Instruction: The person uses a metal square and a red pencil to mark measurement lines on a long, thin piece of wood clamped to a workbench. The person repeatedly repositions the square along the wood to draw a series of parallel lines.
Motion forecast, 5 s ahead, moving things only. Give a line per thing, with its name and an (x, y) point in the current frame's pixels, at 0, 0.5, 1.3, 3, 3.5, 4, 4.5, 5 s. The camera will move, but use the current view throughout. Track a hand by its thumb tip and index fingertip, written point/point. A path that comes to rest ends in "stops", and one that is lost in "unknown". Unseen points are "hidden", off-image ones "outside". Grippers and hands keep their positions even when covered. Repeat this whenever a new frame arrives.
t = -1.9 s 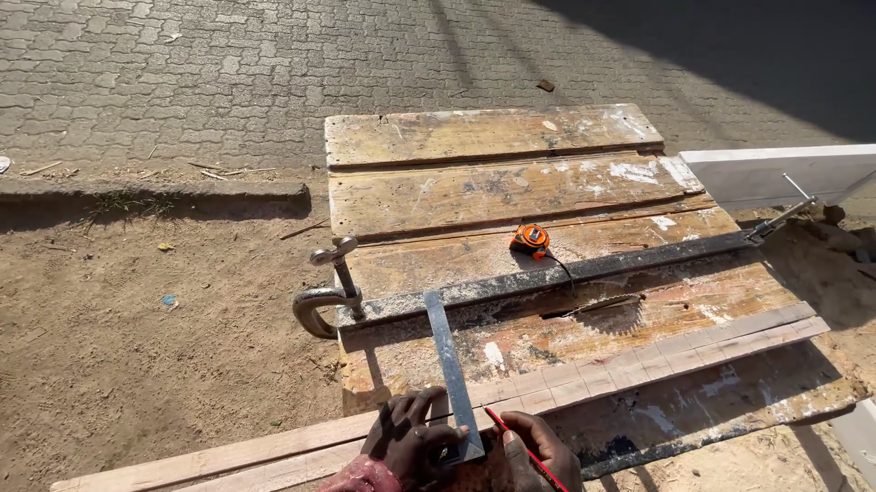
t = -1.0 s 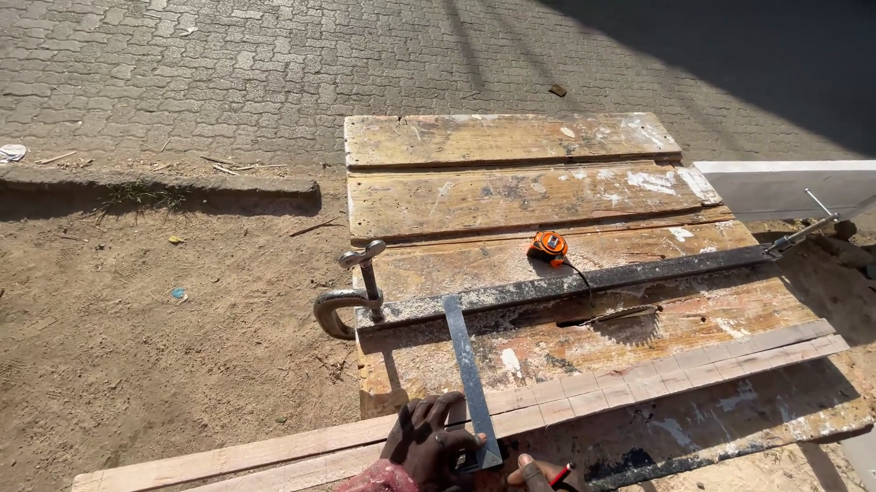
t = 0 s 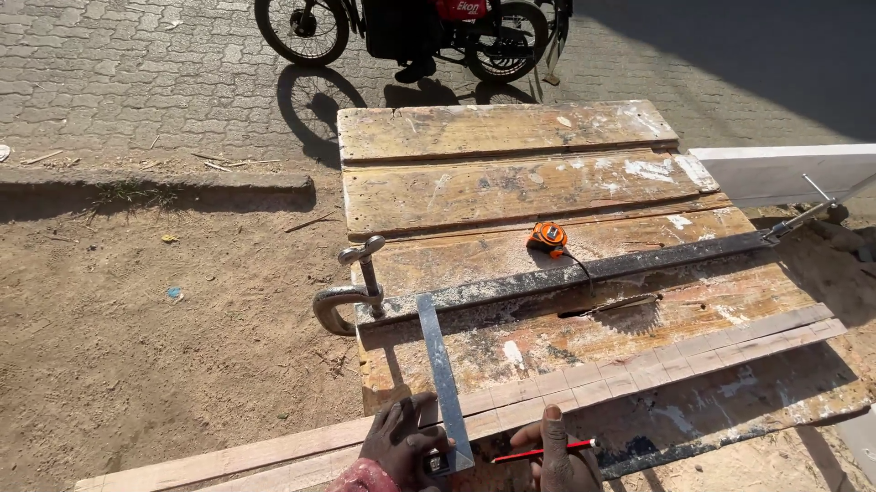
metal try square: (443, 385) (439, 389) (441, 391) (535, 395) (493, 378) (500, 378) stops
red pencil: (543, 451) (488, 444) (520, 475) (591, 470) (548, 434) (556, 433) (598, 430) (566, 428)
pair of long thin wooden strips: (498, 407) (498, 407) (498, 407) (590, 380) stops
left hand: (450, 481)/(451, 444) (436, 491)/(445, 444) outside/(446, 450) (427, 427)/(421, 416) (511, 475)/(509, 401) (522, 460)/(521, 433) (514, 464)/(524, 429) (511, 467)/(521, 430)
right hand: (527, 416)/(502, 436) (469, 431)/(462, 430) (479, 452)/(480, 491) (554, 445)/(550, 451) (521, 428)/(512, 433) (530, 418)/(521, 426) (587, 403)/(571, 404) (545, 415)/(534, 403)

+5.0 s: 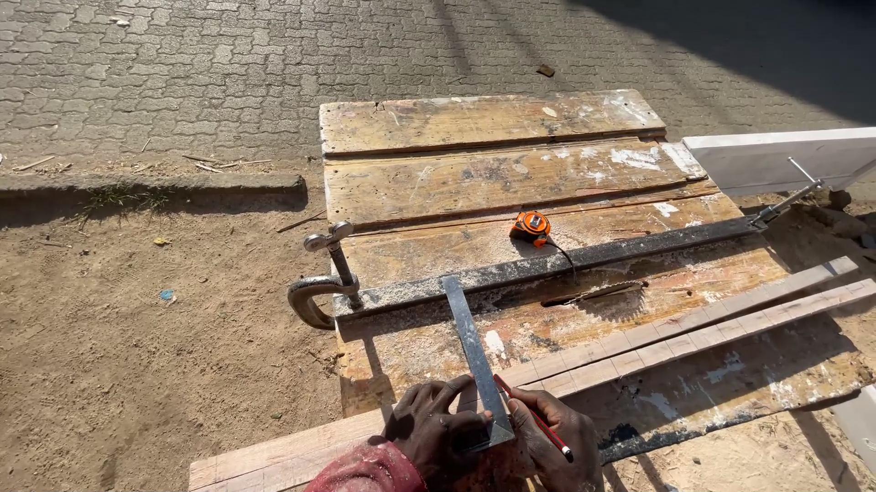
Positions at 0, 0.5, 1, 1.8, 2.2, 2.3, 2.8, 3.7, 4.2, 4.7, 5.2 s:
metal try square: (475, 366) (477, 367) (471, 373) (447, 376) (447, 378) (447, 377) (446, 378) (454, 386) (497, 390) (455, 380) (456, 376)
red pencil: (534, 417) (543, 421) (527, 437) (517, 462) (518, 433) (502, 431) (510, 417) (500, 472) (550, 477) (508, 461) (544, 457)
pair of long thin wooden strips: (571, 369) (571, 369) (571, 369) (571, 369) (571, 369) (571, 369) (571, 369) (568, 373) (618, 357) (612, 361) (607, 361)
left hand: (483, 458)/(494, 420) (486, 453)/(494, 427) (476, 464)/(484, 425) (439, 471)/(455, 432) (442, 472)/(458, 437) (446, 474)/(459, 437) (443, 475)/(455, 437) (364, 480)/(366, 401) (375, 423)/(378, 399) (444, 488)/(455, 404) outside/(472, 429)
right hand: (512, 404)/(504, 392) (522, 409)/(515, 406) (498, 413)/(501, 426) (521, 410)/(491, 451) (505, 419)/(493, 413) (488, 423)/(481, 410) (494, 414)/(484, 410) (478, 434)/(477, 438) (526, 444)/(525, 451) (482, 426)/(467, 449) (565, 405)/(519, 451)

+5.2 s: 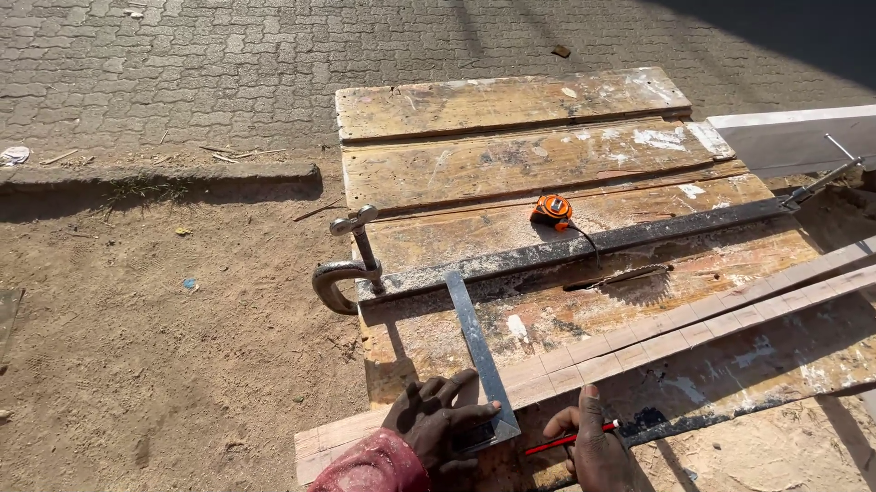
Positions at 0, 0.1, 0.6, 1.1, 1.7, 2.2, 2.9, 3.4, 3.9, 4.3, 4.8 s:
metal try square: (479, 359) (478, 362) (479, 363) (476, 361) (466, 363) (445, 370) (444, 371) (446, 372) (445, 373) (444, 370) (403, 382)
red pencil: (568, 439) (591, 430) (540, 412) (543, 405) (529, 434) (502, 437) (524, 424) (518, 444) (530, 458) (511, 444) (462, 448)
left hand: (474, 472)/(497, 412) (473, 472)/(496, 411) (472, 473)/(496, 412) (472, 474)/(497, 413) (457, 469)/(479, 414) (438, 479)/(457, 423) (449, 477)/(458, 427) (450, 476)/(460, 428) (452, 476)/(460, 430) (430, 474)/(434, 403) outside/(404, 414)
right hand: (589, 387)/(542, 433) (616, 385)/(563, 421) (527, 399)/(519, 398) (532, 398)/(524, 404) (499, 418)/(499, 421) (474, 424)/(461, 442) (520, 408)/(503, 402) (502, 437)/(495, 434) (510, 446)/(503, 446) (483, 426)/(484, 425) (430, 444)/(419, 452)

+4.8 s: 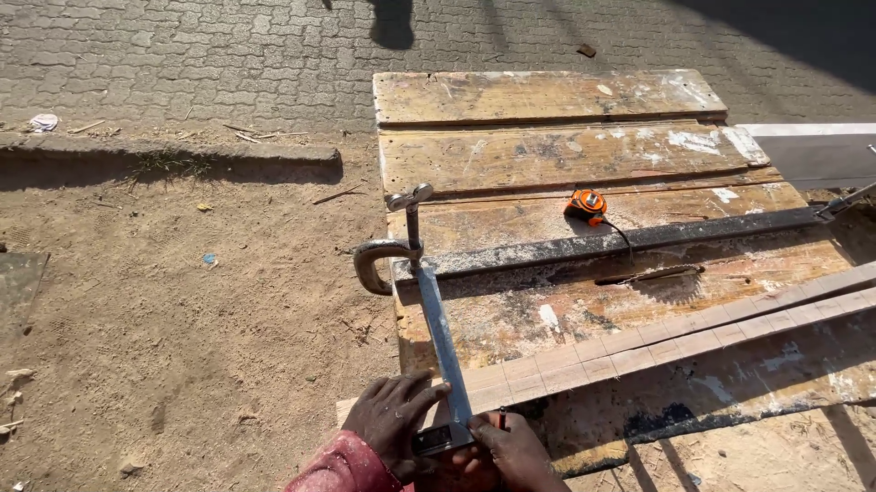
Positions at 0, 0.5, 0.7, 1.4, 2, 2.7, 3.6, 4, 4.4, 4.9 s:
metal try square: (446, 358) (441, 357) (440, 358) (443, 362) (442, 360) (395, 371) (395, 375) (399, 376) (395, 375) (373, 379)
red pencil: (501, 425) (502, 431) (520, 437) (508, 436) (530, 452) (451, 436) (448, 433) (452, 420) (468, 461) (407, 475)
left hand: (441, 467)/(448, 388) (435, 463)/(454, 421) (433, 462)/(453, 423) (427, 465)/(454, 425) (430, 462)/(454, 416) (382, 475)/(404, 423) (388, 468)/(406, 440) (388, 476)/(408, 437) (391, 468)/(404, 440) (366, 476)/(368, 451)
right hand: (470, 419)/(458, 426) (477, 402)/(483, 436) (526, 382)/(497, 429) (490, 422)/(480, 420) (498, 429)/(488, 443) (414, 431)/(411, 454) (431, 421)/(426, 412) (432, 411)/(424, 416) (442, 434)/(430, 454) (388, 443)/(381, 455)

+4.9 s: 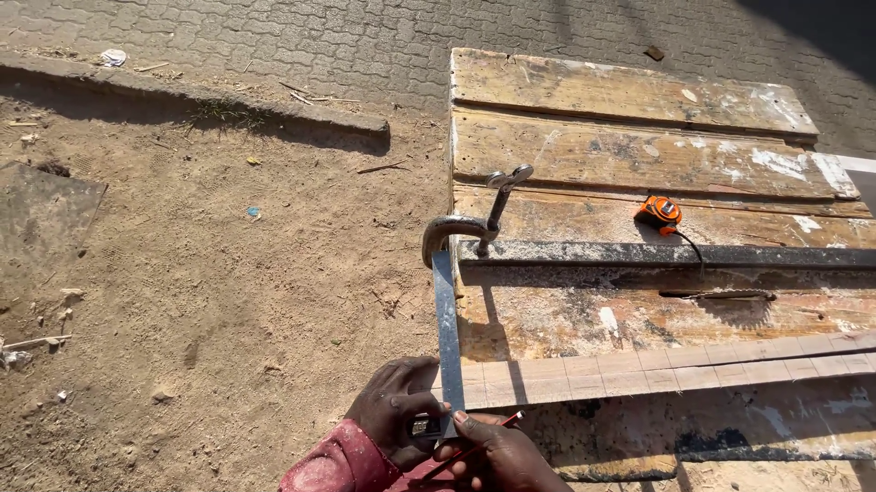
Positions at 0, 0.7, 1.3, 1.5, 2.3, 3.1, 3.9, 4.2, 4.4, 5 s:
metal try square: (449, 350) (445, 347) (442, 350) (440, 351) (442, 348) (409, 373) (430, 360) (432, 355) stops
red pencil: (474, 447) (502, 446) (502, 417) (492, 416) (512, 462) hidden (509, 411) (510, 407) (510, 406) (526, 410)
left hand: (438, 441)/(443, 418) (421, 439)/(436, 423) (428, 439)/(435, 423) (428, 440)/(434, 426) (432, 428)/(435, 418) (426, 434)/(420, 441) (441, 410)/(455, 425) (440, 438)/(427, 459) (465, 460)/(451, 415) (495, 407)/(504, 365)
right hand: (457, 413)/(448, 424) (488, 394)/(469, 437) (480, 401)/(475, 395) (476, 404)/(467, 393) (490, 444)/(486, 455) (484, 466)/(487, 390) (497, 448)/(492, 364) (493, 445)/(491, 366) (498, 439)/(493, 368) (514, 442)/(514, 401)

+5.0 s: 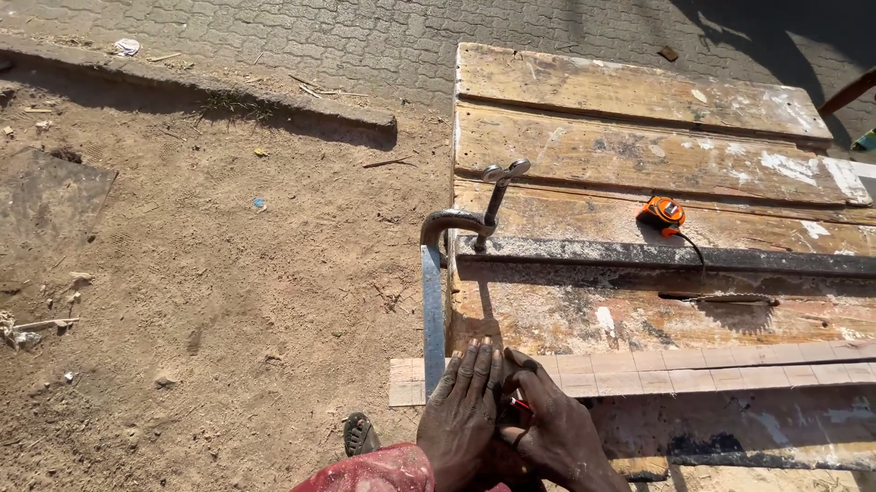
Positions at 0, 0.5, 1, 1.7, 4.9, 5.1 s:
red pencil: (520, 403) (525, 404) (529, 405) (530, 402) hidden (469, 284)
right hand: (507, 434)/(508, 394) (519, 435)/(515, 400) (518, 437)/(507, 408) (522, 438)/(512, 416) (390, 295)/(399, 302) (439, 273)/(435, 266)

